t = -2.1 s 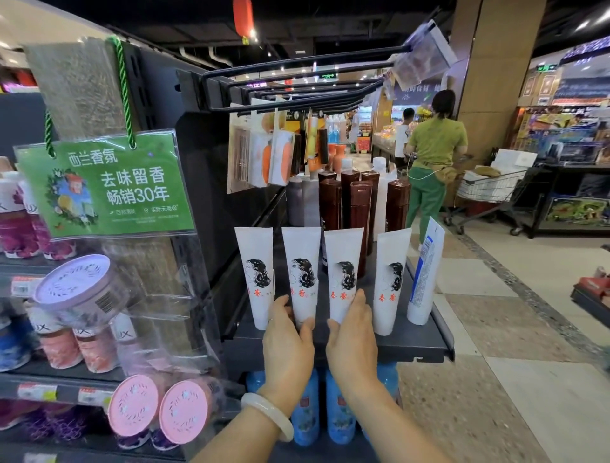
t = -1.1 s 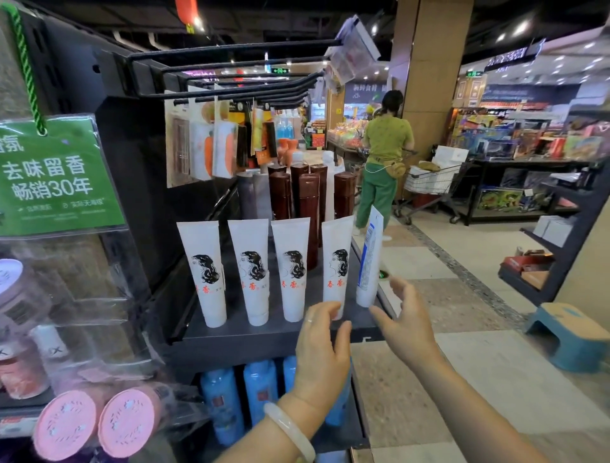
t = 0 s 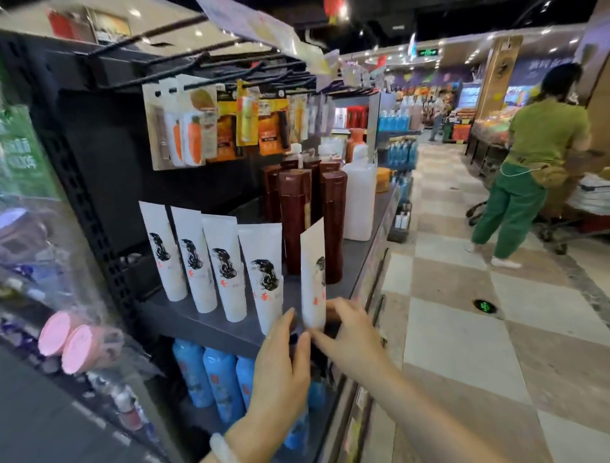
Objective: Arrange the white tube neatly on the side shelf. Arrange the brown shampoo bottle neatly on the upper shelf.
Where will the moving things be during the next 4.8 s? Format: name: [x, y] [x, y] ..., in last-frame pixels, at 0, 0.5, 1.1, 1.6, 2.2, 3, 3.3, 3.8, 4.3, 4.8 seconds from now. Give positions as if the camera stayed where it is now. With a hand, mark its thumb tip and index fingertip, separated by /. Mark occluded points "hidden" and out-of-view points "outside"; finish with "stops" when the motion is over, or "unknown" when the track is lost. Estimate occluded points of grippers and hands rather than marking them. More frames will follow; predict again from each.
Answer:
brown shampoo bottle with yellow sticker: [295, 221] [295, 221] [295, 221] [304, 231] [306, 242] stops
brown shampoo bottle with green sticker: [333, 224] [333, 224] [333, 224] [327, 202] [325, 168] stops
brown shampoo bottle with green sticker: hidden hidden hidden [380, 228] [380, 228] [380, 228] [381, 225] [378, 227] [396, 223] [421, 200]
left hand: [305, 331]/[295, 300] [385, 291]/[373, 259] [353, 253]/[311, 241] [343, 245]/[312, 241] [379, 260]/[363, 251] [407, 234]/[390, 242] [391, 223]/[384, 229] [387, 227]/[377, 231] [404, 230]/[390, 228] [433, 218]/[427, 211]
right hand: [305, 325]/[311, 308] [355, 266]/[353, 260] [348, 234]/[347, 215] [327, 236]/[323, 225] [367, 236]/[350, 217] [405, 232]/[402, 232] [388, 217]/[386, 218] [376, 219]/[382, 221] [398, 218]/[393, 220] [422, 200]/[419, 194]

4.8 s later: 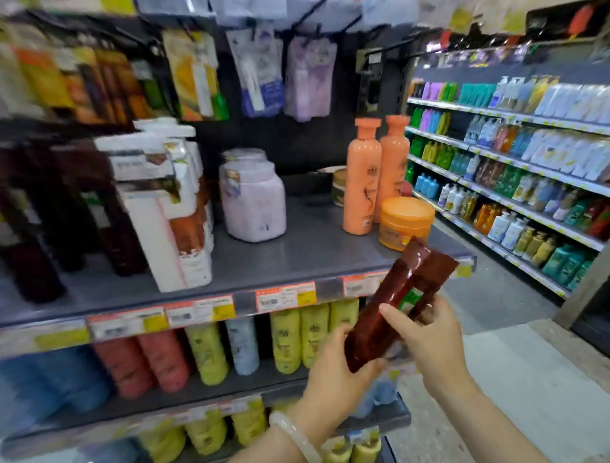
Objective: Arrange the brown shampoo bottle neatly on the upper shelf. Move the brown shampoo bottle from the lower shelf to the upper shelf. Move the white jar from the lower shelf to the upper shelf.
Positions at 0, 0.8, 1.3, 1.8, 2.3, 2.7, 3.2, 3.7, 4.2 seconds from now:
brown shampoo bottle with green sticker: [398, 304] [38, 211] [77, 220] [76, 225] [65, 231] stops
pink shampoo bottle: [362, 178] [362, 178] [362, 178] [362, 178] [362, 178] [362, 178] [362, 178] [356, 174] [350, 172]
left hand: [388, 360]/[371, 333] [79, 266]/[49, 248] [92, 269]/[80, 261] [100, 282]/[71, 256] [124, 282]/[118, 265] [233, 290]/[227, 256] [344, 245]/[315, 211] [381, 188]/[346, 172] [373, 182]/[340, 165]
right hand: [380, 305]/[398, 290] outside/[14, 187] [67, 249]/[92, 219] [76, 262]/[100, 233] [133, 278]/[130, 255] [272, 285]/[272, 268] [409, 230]/[417, 220] [387, 168]/[401, 155] [381, 172]/[386, 165]

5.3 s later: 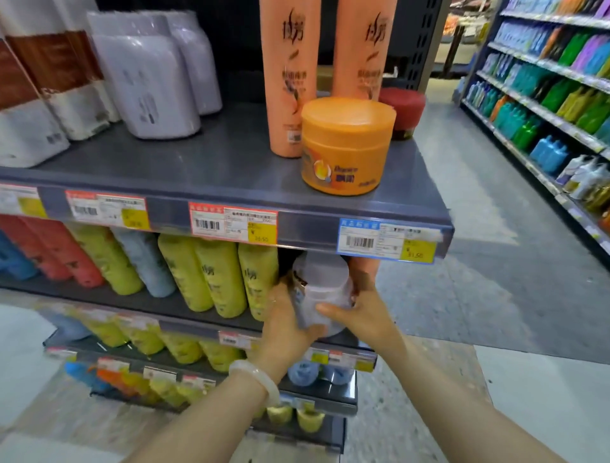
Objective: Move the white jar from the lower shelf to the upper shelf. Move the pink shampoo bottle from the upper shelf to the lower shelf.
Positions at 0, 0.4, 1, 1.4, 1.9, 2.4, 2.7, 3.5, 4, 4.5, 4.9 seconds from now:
large white jar: [321, 294] [328, 301] [331, 312] [253, 360] [90, 77] [154, 122] [167, 126] [145, 125] [125, 131] stops
left hand: [331, 324]/[312, 279] [336, 329]/[302, 280] [340, 344]/[311, 290] [264, 440]/[201, 344] [31, 58]/outside [100, 112]/[77, 69] [112, 142]/[65, 56] [91, 141]/[36, 61] [188, 121]/[131, 24] [311, 65]/[255, 41] [320, 87]/[285, 61]
right hand: [314, 309]/[339, 259] [307, 310]/[340, 256] [314, 339]/[341, 284] [202, 445]/[260, 318] outside [55, 79]/[127, 33] [125, 147]/[159, 104] [104, 144]/[152, 112] [217, 68]/[225, 46] [352, 60]/[397, 34] [333, 79]/[367, 57]

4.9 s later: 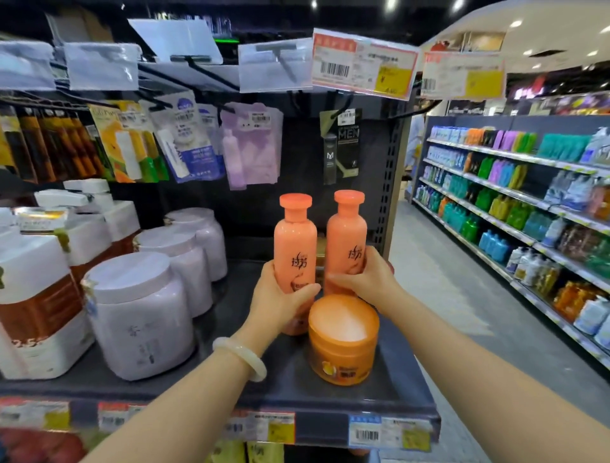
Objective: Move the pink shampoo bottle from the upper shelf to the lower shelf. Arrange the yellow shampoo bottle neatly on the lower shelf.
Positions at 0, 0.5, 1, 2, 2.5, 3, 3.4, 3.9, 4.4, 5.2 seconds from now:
pink shampoo bottle: [295, 263] [283, 230] outside outside outside [316, 447] [318, 450] [320, 449] [318, 458] [318, 458]
pink shampoo bottle: [346, 248] [375, 219] [483, 458] outside [368, 456] [368, 453] [368, 450] [368, 450] [364, 460] [364, 460]
yellow shampoo bottle: [223, 450] [223, 450] [223, 450] [223, 450] [223, 450] [223, 450] [223, 450] [223, 450] [223, 450] [228, 436]
left hand: [317, 285]/[287, 260] [311, 260]/[284, 233] outside outside outside [340, 462]/[312, 443] outside/[305, 443] outside/[308, 445] outside outside/[216, 454]
right hand: [326, 275]/[347, 252] [344, 248]/[377, 209] outside/[455, 443] outside/[368, 445] outside/[368, 440] outside/[367, 441] outside/[363, 441] outside/[365, 433] outside outside/[280, 444]

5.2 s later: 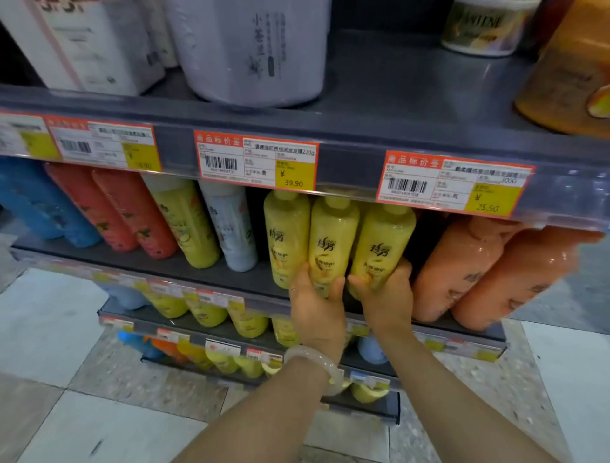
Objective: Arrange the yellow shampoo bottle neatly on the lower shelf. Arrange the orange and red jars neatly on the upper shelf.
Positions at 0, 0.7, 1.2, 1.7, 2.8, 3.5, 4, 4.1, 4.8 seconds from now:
yellow shampoo bottle: [381, 248] [385, 263] stops
orange Rejoice jar: [572, 76] [572, 76] [572, 76] [572, 76] outside [545, 60] [576, 34] stops
gold Pantene jar: [486, 26] [486, 26] [486, 26] [486, 26] [486, 26] [486, 26] [492, 12] [484, 19] outside
left hand: [341, 273]/[314, 260] [294, 278]/[263, 261] [300, 271]/[278, 248] [297, 273]/[276, 246] outside outside outside outside outside
right hand: [350, 277]/[385, 261] [341, 305]/[363, 297] [312, 269]/[339, 263] [308, 267]/[339, 258] outside [608, 8]/outside outside outside outside

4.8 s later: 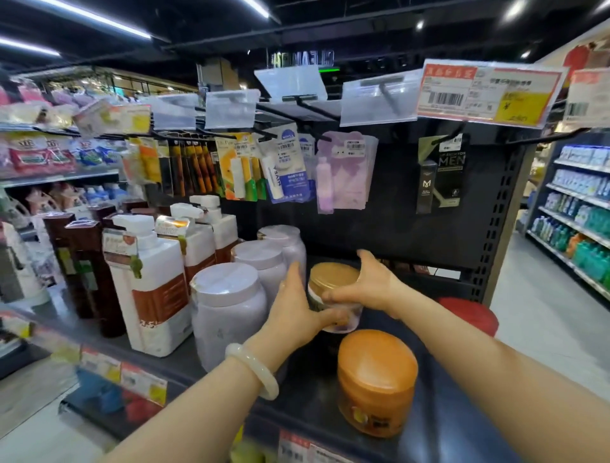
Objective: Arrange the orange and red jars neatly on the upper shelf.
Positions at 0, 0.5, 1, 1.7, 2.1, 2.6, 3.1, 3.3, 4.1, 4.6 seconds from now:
orange Rejoice jar: [376, 381] [376, 381] [376, 381] [376, 387] [376, 390] [376, 396] [373, 399] [372, 399] [365, 392] [365, 392]
gold Pantene jar: [335, 296] [304, 361] [303, 356] [289, 351] [289, 351] [297, 373] [300, 367] [299, 367] [285, 379] [285, 379]
red VS jar: [469, 318] [469, 318] [458, 327] [461, 391] [482, 446] outside stops
left hand: [345, 311]/[297, 255] [337, 377]/[275, 307] [335, 382]/[269, 307] [399, 390]/[383, 336] [401, 405]/[389, 339] [334, 396]/[335, 322] [333, 380]/[337, 325] [334, 366]/[339, 334] [228, 335]/[182, 281] [224, 349]/[203, 288]
right hand: [321, 296]/[356, 246] [340, 309]/[353, 276] [428, 318]/[467, 293] [431, 371]/[463, 307] [464, 446]/[476, 352] [362, 380]/[386, 304] [341, 389]/[373, 312] [355, 380]/[388, 318] [221, 309]/[256, 272] [203, 300]/[249, 264]

